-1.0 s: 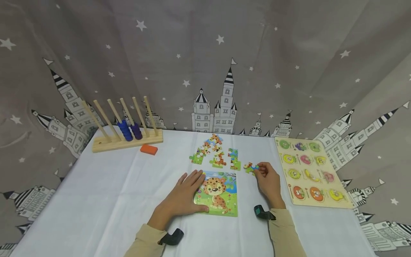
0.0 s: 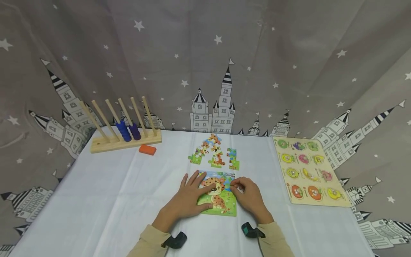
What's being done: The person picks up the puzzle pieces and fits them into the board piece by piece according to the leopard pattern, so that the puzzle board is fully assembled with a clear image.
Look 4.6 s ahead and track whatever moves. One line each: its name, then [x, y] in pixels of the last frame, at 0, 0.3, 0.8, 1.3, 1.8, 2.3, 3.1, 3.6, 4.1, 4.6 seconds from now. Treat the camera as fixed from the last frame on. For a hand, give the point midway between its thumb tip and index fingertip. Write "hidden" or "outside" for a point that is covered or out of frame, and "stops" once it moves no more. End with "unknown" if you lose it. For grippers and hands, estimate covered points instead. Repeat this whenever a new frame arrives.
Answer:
green grass corner puzzle piece: [234, 164] [234, 164] [234, 164] [234, 164] [234, 164] [237, 163] [231, 190] [229, 198] stops
left hand: [207, 194] [207, 195] [208, 195] [209, 196] [209, 200] [210, 202] unknown
right hand: [223, 186] [222, 188] [221, 191] [222, 190] [229, 164] [230, 164] [225, 187] [223, 194] stops

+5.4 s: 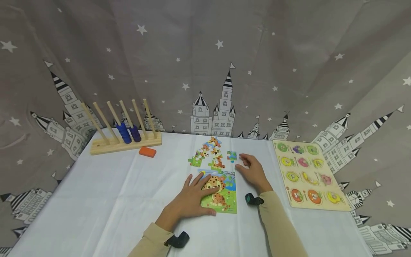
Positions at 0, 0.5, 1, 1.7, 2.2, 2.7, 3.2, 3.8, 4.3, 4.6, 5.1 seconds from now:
blue treetop corner puzzle piece: [232, 156] [233, 155] [233, 162] [228, 176] stops
right hand: [230, 160] [226, 155] [229, 157] [223, 173] [221, 176] [220, 177] [219, 177] [220, 177] [222, 174] [214, 166] [212, 165]

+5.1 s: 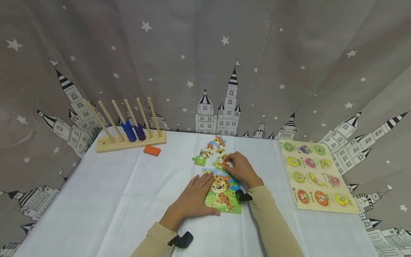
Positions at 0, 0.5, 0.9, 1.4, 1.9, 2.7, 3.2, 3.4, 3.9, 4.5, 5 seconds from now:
leopard paws puzzle piece: [221, 164] [221, 177] [221, 196] [220, 200] stops
leopard face puzzle piece: [221, 152] [221, 152] [221, 152] [221, 152] [221, 152] [221, 152] [221, 152] [221, 152] [221, 152] [226, 162] [220, 185]
left hand: [211, 193] [210, 191] [207, 184] [208, 187] [208, 187] [206, 184] [204, 184] unknown
right hand: [217, 164] [218, 173] [215, 194] [214, 198] [214, 198] [215, 198] [216, 183] [219, 161] [214, 153] [218, 156] [211, 183]

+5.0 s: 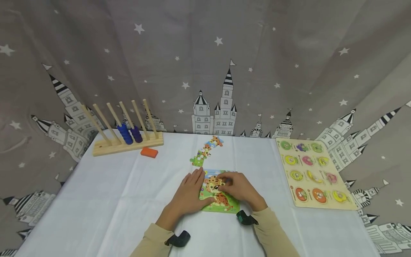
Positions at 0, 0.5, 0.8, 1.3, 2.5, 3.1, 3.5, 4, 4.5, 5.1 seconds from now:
leopard forehead puzzle piece: [217, 141] [217, 141] [217, 141] [217, 141] [217, 141] [217, 141] [217, 141] [218, 141] [222, 141] [225, 151]
right hand: [209, 183] [209, 183] [209, 183] [209, 184] [218, 155] [214, 143] [214, 142] [215, 140] [215, 141] [219, 149]

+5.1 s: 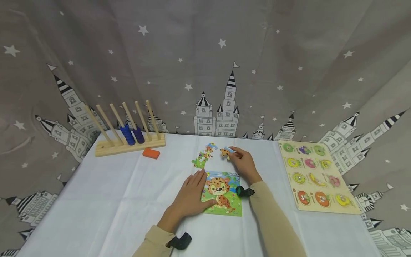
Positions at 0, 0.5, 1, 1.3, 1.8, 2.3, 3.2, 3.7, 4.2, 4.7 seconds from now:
leopard forehead puzzle piece: [227, 153] [223, 177] [221, 178] [220, 179] [220, 179] stops
right hand: [221, 150] [213, 172] [213, 175] [212, 176] [212, 177] [212, 176] [205, 145] stops

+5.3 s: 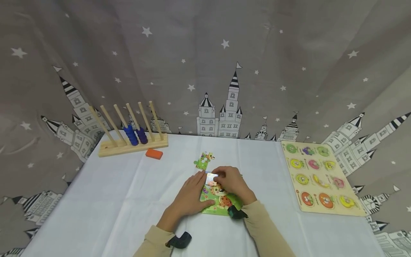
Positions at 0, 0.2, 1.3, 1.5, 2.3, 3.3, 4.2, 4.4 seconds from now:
leopard cheek puzzle piece: [207, 157] [207, 157] [207, 157] [207, 157] [207, 157] [211, 155] [211, 187] [211, 187]
right hand: [205, 175] [205, 176] [205, 176] [204, 178] [207, 163] [204, 153] [206, 186] [206, 187]

